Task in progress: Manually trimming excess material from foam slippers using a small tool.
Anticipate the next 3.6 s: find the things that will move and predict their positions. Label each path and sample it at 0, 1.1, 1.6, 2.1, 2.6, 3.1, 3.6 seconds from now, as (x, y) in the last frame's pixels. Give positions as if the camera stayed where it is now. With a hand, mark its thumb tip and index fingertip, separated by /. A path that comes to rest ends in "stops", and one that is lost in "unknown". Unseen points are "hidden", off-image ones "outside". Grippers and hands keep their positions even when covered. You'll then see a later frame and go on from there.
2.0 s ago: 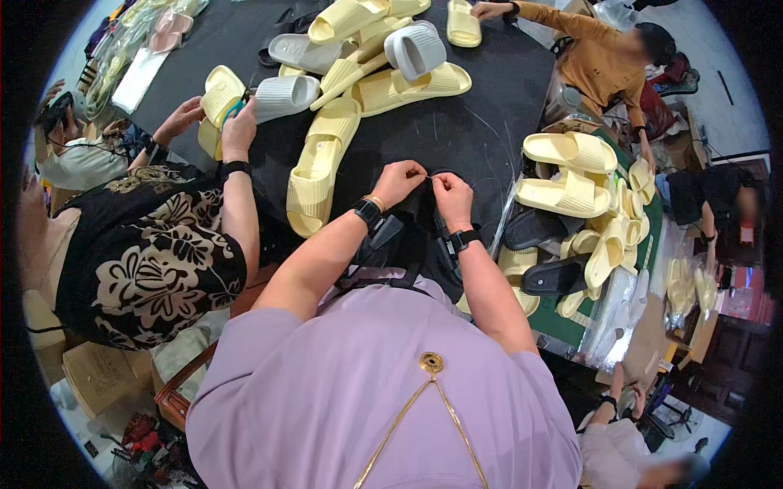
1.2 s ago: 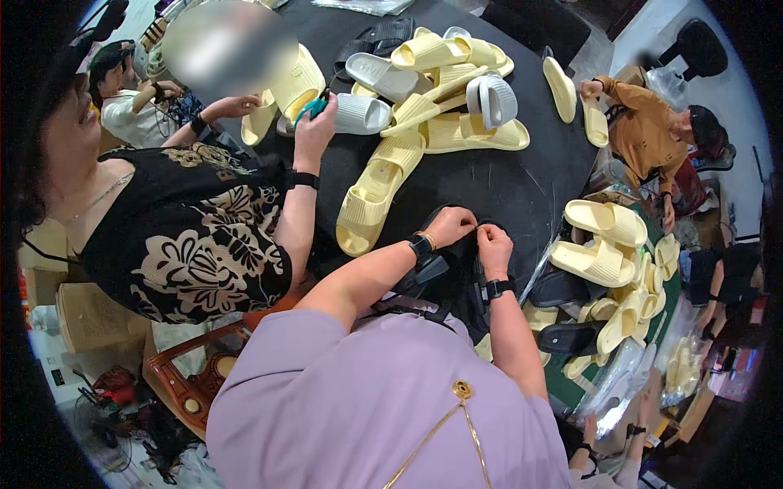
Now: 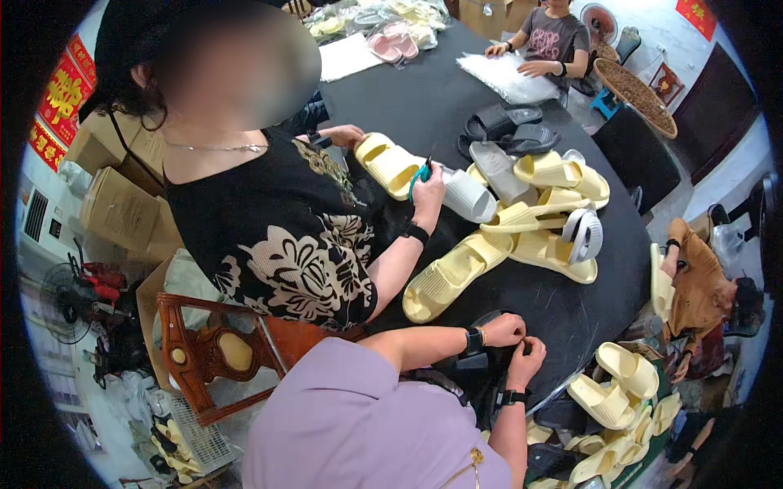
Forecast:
black foam slipper: (485, 364) (485, 364) (485, 364) (485, 341) (564, 365) (616, 423) (616, 423)
black foam slipper: (493, 396) (493, 396) (526, 378) (521, 360) (586, 399) (648, 399) (648, 399)
yellow foam slipper: (440, 285) (440, 285) (476, 262) (452, 293) (460, 327) (483, 351) (498, 356)
yellow foam slipper: (482, 252) (482, 252) (482, 252) (491, 261) (513, 326) (533, 349) (517, 320)
thin clear plastic tie: (524, 339) (517, 325) hidden hidden hidden hidden hidden
left hand: (520, 338)/(520, 335) (511, 313)/(509, 310) (468, 274)/(470, 255) (457, 288)/(460, 276) (470, 318)/(477, 309) (501, 337)/(507, 331) (485, 305)/(492, 315)
right hand: (523, 343)/(527, 341) (523, 340)/(531, 338) (497, 371)/(498, 382) (488, 342)/(492, 356) (580, 389)/(564, 393) (532, 386)/(544, 378) (478, 352)/(483, 341)

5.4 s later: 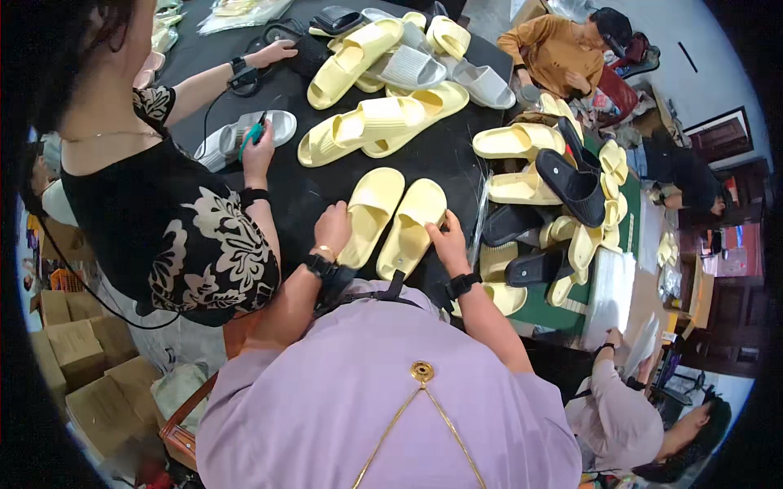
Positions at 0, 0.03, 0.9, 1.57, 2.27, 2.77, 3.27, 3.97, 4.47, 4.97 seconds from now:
yellow foam slipper: (369, 216) (369, 219) (382, 223) (386, 221) stops
yellow foam slipper: (411, 229) (411, 229) (424, 219) (424, 219) (424, 219) (424, 219) (424, 219) (424, 219) (433, 211) (428, 212)
bundle of clear plastic ties: (480, 220) (480, 220) (486, 233) (488, 207) (518, 199) (520, 196) (499, 196) stops
thin clear plastic tie: hidden hidden hidden hidden hidden hidden (445, 206) (413, 220) (407, 243) (402, 240)
left hand: (352, 209)/(346, 208) (349, 213)/(343, 213) (376, 189)/(371, 174) (394, 173)/(394, 168) (377, 201)/(372, 189) (395, 200)/(391, 185) (413, 173)/(409, 152) (402, 170)/(401, 175) (374, 247)/(366, 250) (371, 258)/(368, 258)
right hand: (428, 224)/(442, 211) (427, 223)/(440, 209) (487, 176)/(483, 173) (507, 159)/(508, 148) (564, 176)/(567, 162) (628, 204)/(633, 186) (458, 225)/(455, 209) (430, 254)/(424, 245) (430, 243)/(426, 236) (425, 244)/(422, 236)

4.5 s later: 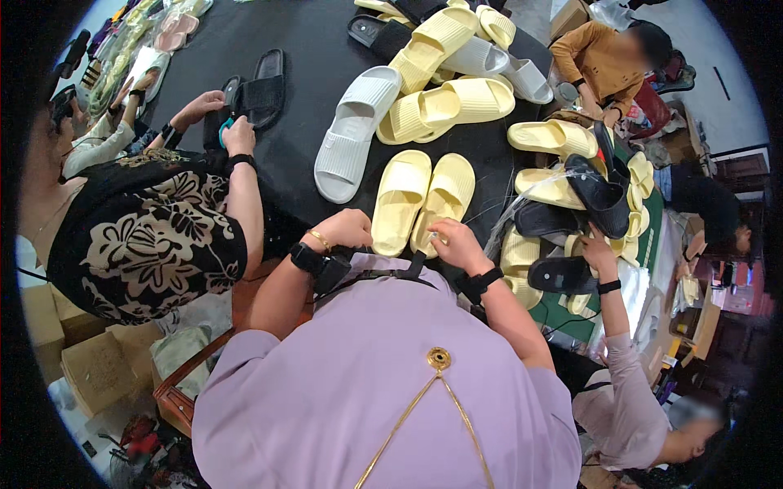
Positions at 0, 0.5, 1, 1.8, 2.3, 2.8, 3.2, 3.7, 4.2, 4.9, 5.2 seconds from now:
thin clear plastic tie: (410, 236) (404, 232) (405, 236) (420, 199) (430, 189) (430, 188) (435, 161) (439, 172) (441, 174) (433, 174) (434, 173)
left hand: (371, 237)/(364, 239) (367, 248)/(365, 248) (366, 254)/(359, 254) (388, 189)/(374, 199) (395, 157)/(382, 160) (392, 156)/(388, 156) (427, 160)/(429, 160) (434, 175)/(435, 173) (436, 176)/(434, 176) (430, 177)/(428, 175) (427, 177)/(427, 175)
right hand: (435, 238)/(432, 231) (429, 239)/(427, 229) (434, 237)/(433, 230) (452, 228)/(447, 216) (480, 176)/(483, 170) (481, 173)/(482, 176) (447, 154)/(447, 156) (446, 168)/(446, 170) (445, 172)/(446, 174) (439, 173)/(438, 175) (439, 172)/(437, 175)

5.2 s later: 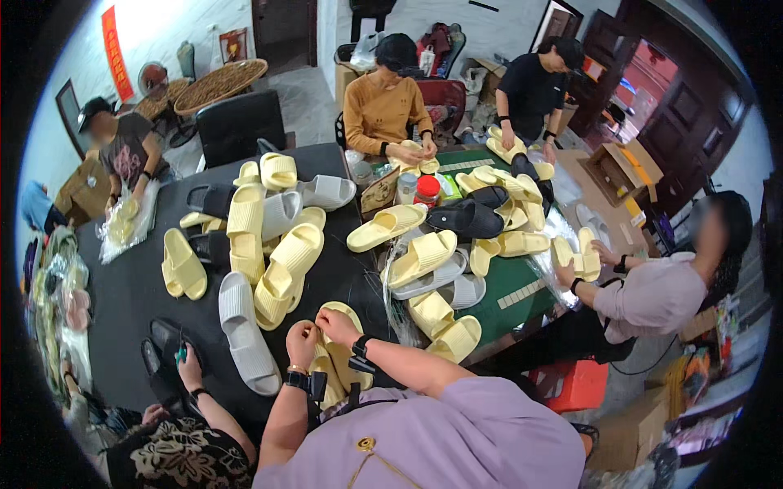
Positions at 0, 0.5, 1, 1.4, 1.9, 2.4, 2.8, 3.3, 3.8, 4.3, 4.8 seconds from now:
yellow foam slipper: (319, 369) (319, 369) (319, 369) (319, 369) (319, 369) (319, 369) (314, 366) (342, 291) (417, 261) stops
yellow foam slipper: (345, 353) (345, 353) (345, 353) (345, 353) (345, 353) (345, 353) (343, 339) (384, 271) (428, 227) stops
light gray foam slipper: (236, 306) (236, 306) (236, 306) (236, 306) (236, 306) (236, 306) (234, 312) (238, 318) (251, 327) (266, 342) (256, 368)
light gray foam slipper: (253, 359) (253, 359) (253, 359) (253, 359) (253, 359) (253, 359) (251, 359) (265, 366) (301, 347) (314, 347) (354, 353)
left hand: (313, 329)/(313, 327) (323, 327)/(323, 325) (323, 324)/(322, 324) (322, 325)/(321, 325) (325, 322)/(324, 319) (297, 326)/(295, 320) (259, 348)/(242, 343) (264, 354)/(254, 356) (276, 337)/(281, 343) (265, 356)/(246, 362) (248, 371)/(234, 348)
right hand: (318, 319)/(320, 321) (326, 318)/(327, 319) (329, 317)/(333, 320) (327, 317)/(331, 321) (330, 311)/(332, 314) (328, 324)/(327, 316) (325, 362)/(343, 359) (372, 292)/(379, 291) (325, 374)/(312, 334) (344, 331)/(337, 316) (382, 315)/(367, 309)

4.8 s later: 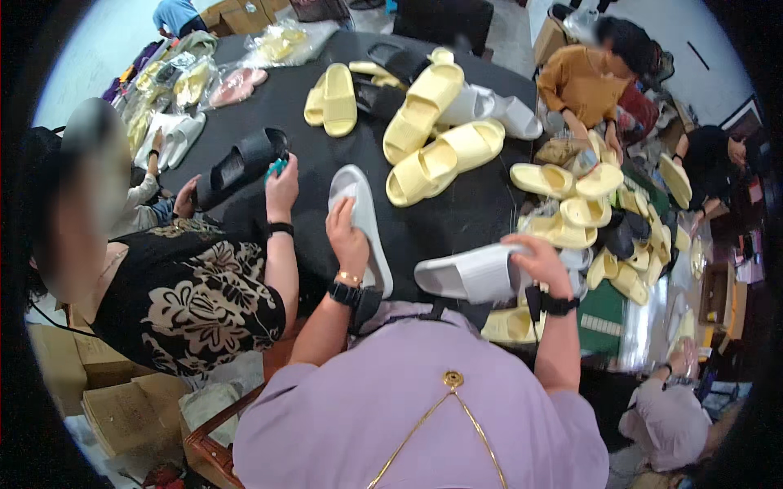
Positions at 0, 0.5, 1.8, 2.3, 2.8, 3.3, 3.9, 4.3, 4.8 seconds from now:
light gray foam slipper: (361, 230) (392, 247) (417, 244) (415, 240) stops
light gray foam slipper: (473, 274) (466, 250) (455, 257) stops
bundle of clear plastic ties: (519, 243) (519, 243) (514, 249) (505, 272) (501, 270) (471, 273) stops
thin clear plastic tie: hidden hidden hidden hidden hidden hidden (525, 206) (452, 238) (457, 243)
left hand: (350, 228)/(353, 199) (380, 245)/(372, 221) (405, 246)/(415, 228) (403, 242)/(409, 227) (398, 242)/(405, 228) (398, 243)/(404, 230) (422, 238)/(424, 228) (444, 239)/(448, 236) (436, 228)/(439, 232)
right hand: (516, 258)/(506, 243) (470, 246)/(491, 223) (512, 230)/(518, 217) (520, 229)/(523, 229) (533, 212)/(534, 216) (615, 203)/(608, 208) (601, 198)/(597, 195) (462, 249)/(463, 247) (479, 250)/(480, 246)

